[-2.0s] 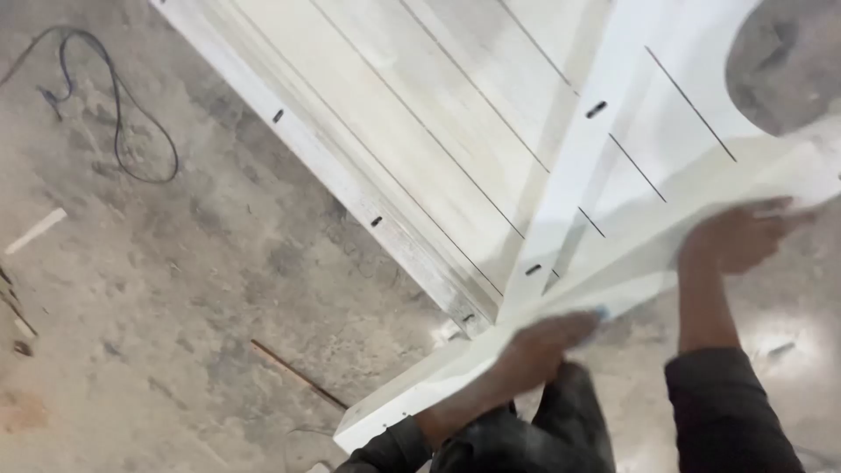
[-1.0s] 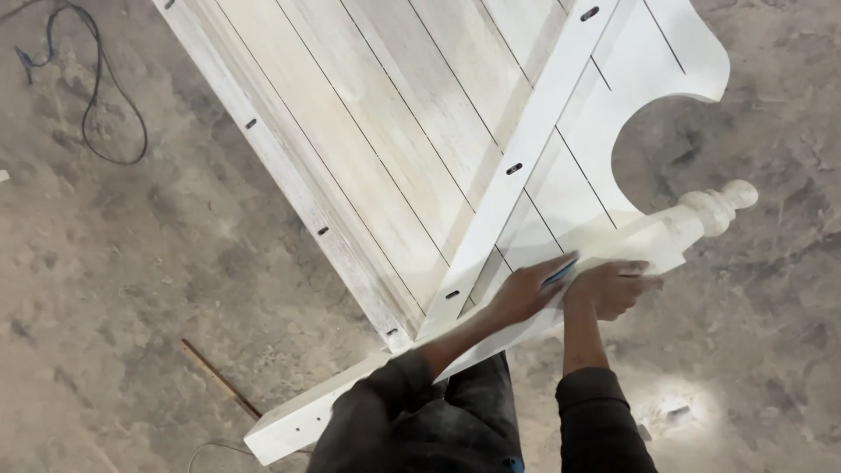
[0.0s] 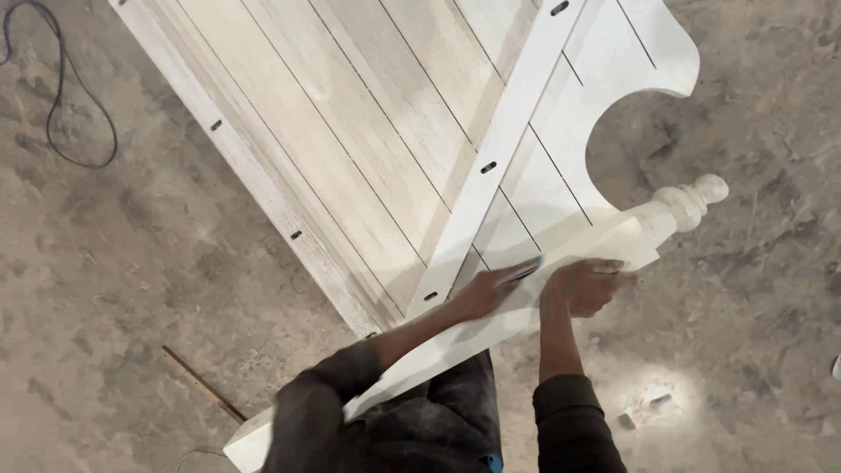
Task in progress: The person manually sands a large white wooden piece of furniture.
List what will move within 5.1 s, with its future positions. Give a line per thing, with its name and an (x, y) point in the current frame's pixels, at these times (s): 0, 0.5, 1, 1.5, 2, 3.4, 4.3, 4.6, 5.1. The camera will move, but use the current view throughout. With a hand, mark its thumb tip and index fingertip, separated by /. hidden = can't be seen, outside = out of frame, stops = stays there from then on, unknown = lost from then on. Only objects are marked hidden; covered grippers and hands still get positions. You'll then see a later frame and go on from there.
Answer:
blue half-round sanding pad: (523, 271) (545, 262) (453, 324) (424, 338) (512, 283) (528, 274) (569, 247) (604, 226) (493, 292)
left hand: (522, 285)/(537, 256) (546, 271)/(559, 245) (451, 339)/(465, 310) (416, 356)/(431, 329) (509, 297)/(527, 274) (539, 284)/(541, 259) (575, 257)/(584, 234) (610, 234)/(618, 213) (482, 308)/(497, 286)

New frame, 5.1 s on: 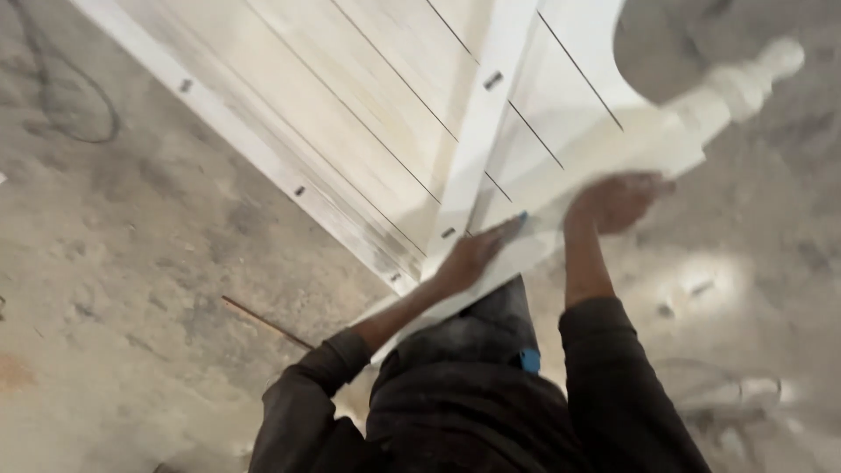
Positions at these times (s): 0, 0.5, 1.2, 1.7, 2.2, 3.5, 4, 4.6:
blue half-round sanding pad: (514, 226) (627, 141) (627, 139) (648, 109) (381, 239) (517, 193) (615, 98) (560, 160)
left hand: (504, 246)/(518, 219) (615, 160)/(628, 131) (623, 153)/(637, 121) (644, 150)/(659, 124) (377, 254)/(379, 234) (492, 239)/(505, 188) (563, 184)/(540, 196) (474, 236)/(447, 240)
right hand: (650, 173)/(676, 187) (649, 173)/(667, 180) (660, 170)/(675, 175) (655, 156)/(674, 163) (623, 173)/(666, 170) (545, 205)/(522, 170) (620, 96)/(606, 67) (612, 143)/(548, 157)

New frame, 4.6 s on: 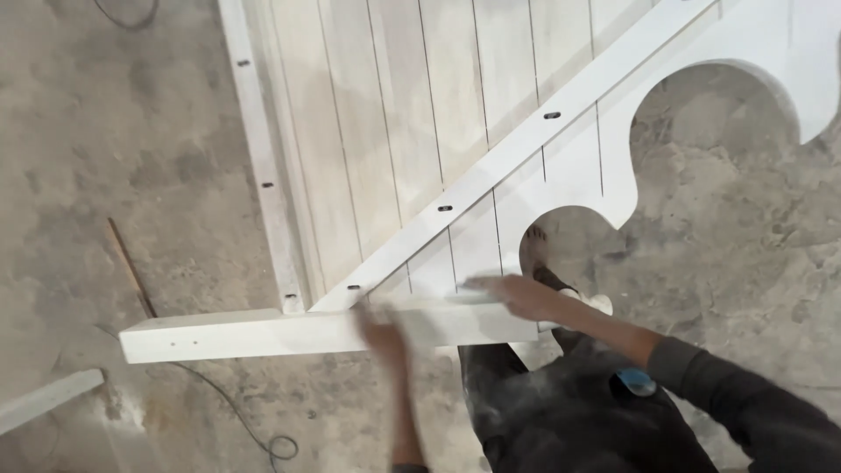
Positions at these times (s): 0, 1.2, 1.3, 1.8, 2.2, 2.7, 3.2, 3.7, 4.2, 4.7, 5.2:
blue half-round sanding pad: (470, 288) (432, 298) (394, 300) (440, 298) (383, 302) (475, 297) (415, 298) (371, 301) (432, 295) (478, 291) (377, 296)
left hand: (385, 302)/(363, 293) (293, 300)/(269, 310) (288, 289)/(266, 297) (286, 288)/(262, 297) (288, 288)/(260, 298) (287, 287)/(257, 297) (284, 289)/(255, 301) (284, 287)/(258, 297) (285, 286)/(262, 295) stops
right hand: (506, 298)/(465, 280) (448, 312)/(428, 298) (405, 308)/(389, 298) (452, 305)/(436, 296) (395, 313)/(375, 299) (487, 306)/(466, 294) (426, 310)/(407, 299) (386, 308)/(363, 299) (443, 306)/(424, 295) (492, 300)/(473, 291) (388, 305)/(372, 296)

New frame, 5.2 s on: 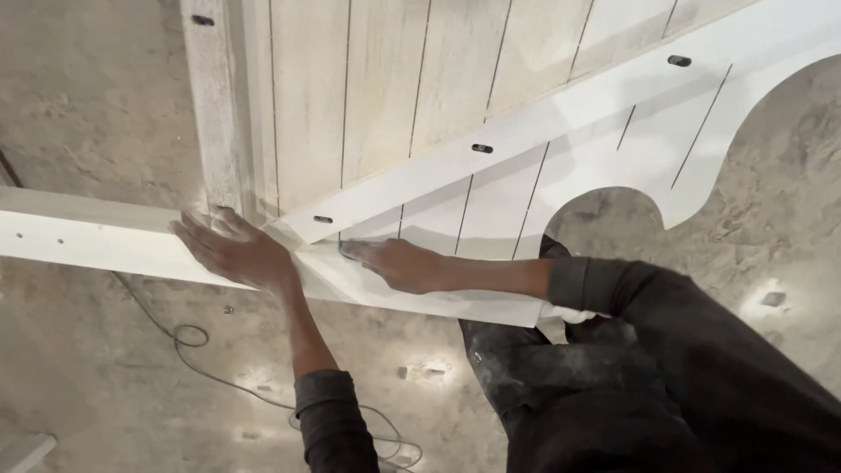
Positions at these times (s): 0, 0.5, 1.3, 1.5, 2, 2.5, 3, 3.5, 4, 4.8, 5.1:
blue half-round sanding pad: (353, 250) (456, 266) (364, 246) (425, 256) (328, 249) (336, 245) (340, 260) (336, 257) (331, 253) (327, 249) (239, 247)
left hand: (218, 212)/(182, 216) (226, 210)/(192, 213) (233, 211)/(212, 206) (230, 217)/(214, 211) (227, 220)/(203, 210) (212, 244)/(177, 233) (215, 241)/(186, 234) (225, 244)/(190, 244) (227, 239)/(189, 241) (195, 280)/(171, 258) (201, 301)/(175, 287)
right hand: (367, 267)/(346, 248) (466, 281)/(444, 259) (379, 262)/(353, 241) (446, 279)/(419, 257) (356, 268)/(327, 251) (358, 263)/(332, 244) (354, 268)/(338, 252) (352, 269)/(331, 248) (344, 262)/(319, 243) (358, 269)/(320, 255) (269, 270)/(220, 241)

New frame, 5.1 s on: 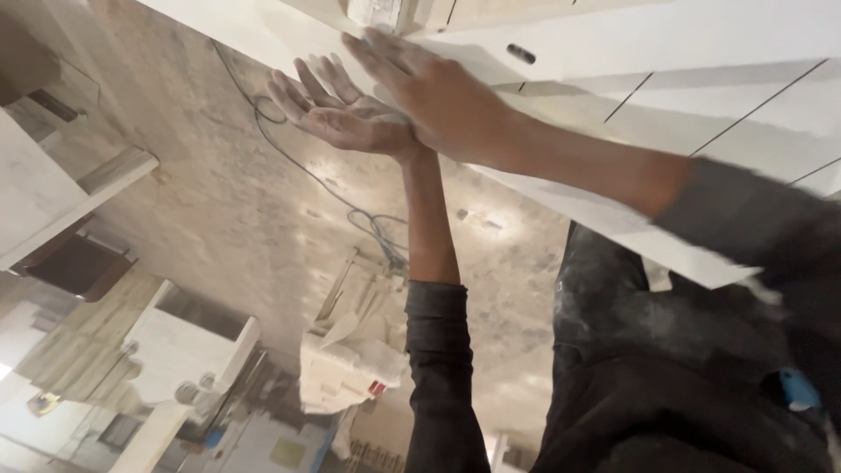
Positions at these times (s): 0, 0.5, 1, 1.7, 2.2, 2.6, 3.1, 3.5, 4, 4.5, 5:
blue half-round sanding pad: (368, 53) (608, 179) (819, 312) (789, 375) (613, 277) (460, 285) (310, 262) (233, 234) (157, 174) (68, 90) outside
left hand: (310, 126)/(275, 88) (347, 57)/(304, 39) (703, 228)/(631, 212) (811, 406)/(767, 313) (602, 303)/(622, 262) (449, 289)/(464, 271) (301, 274)/(324, 250) (225, 247)/(241, 218) (148, 182)/(171, 160) (48, 95)/(75, 82) outside
right hand: (399, 100)/(346, 37) (620, 203)/(604, 154) outside/(835, 287) outside/(810, 342) (652, 238)/(678, 175) (555, 227)/(600, 152) (519, 213)/(490, 179) (353, 141)/(308, 90) outside (139, 6)/(228, 27) outside

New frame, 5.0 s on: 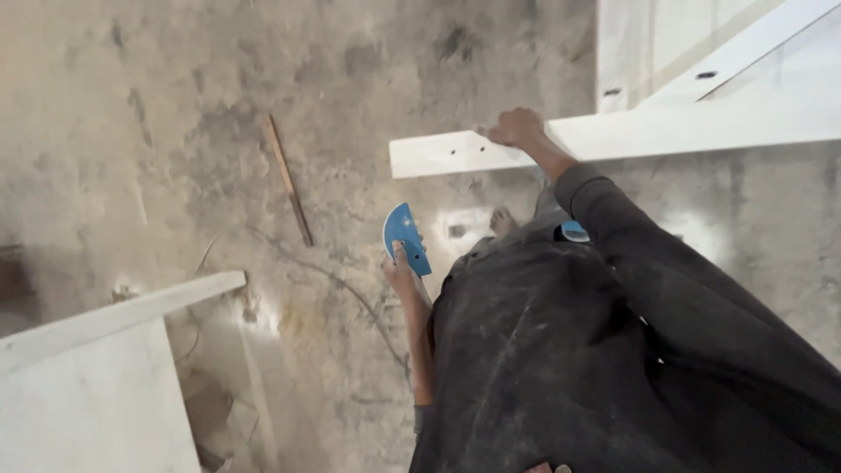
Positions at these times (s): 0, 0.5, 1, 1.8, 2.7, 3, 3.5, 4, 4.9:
blue half-round sanding pad: (406, 238) (381, 198) (592, 166) (434, 160) (386, 136) (486, 140) (552, 11) outside (569, 2)
left hand: (397, 242)/(406, 233) (370, 200)/(378, 218) (586, 158)/(598, 161) (424, 158)/(436, 160) (377, 139)/(380, 125) (486, 131)/(490, 112) (595, 11)/outside outside (625, 8)/outside
right hand: (474, 131)/(505, 132) (426, 157)/(445, 164) (784, 302)/(830, 307) (630, 136)/(663, 120) (641, 128)/(686, 137) (709, 101)/(764, 117) outside outside outside

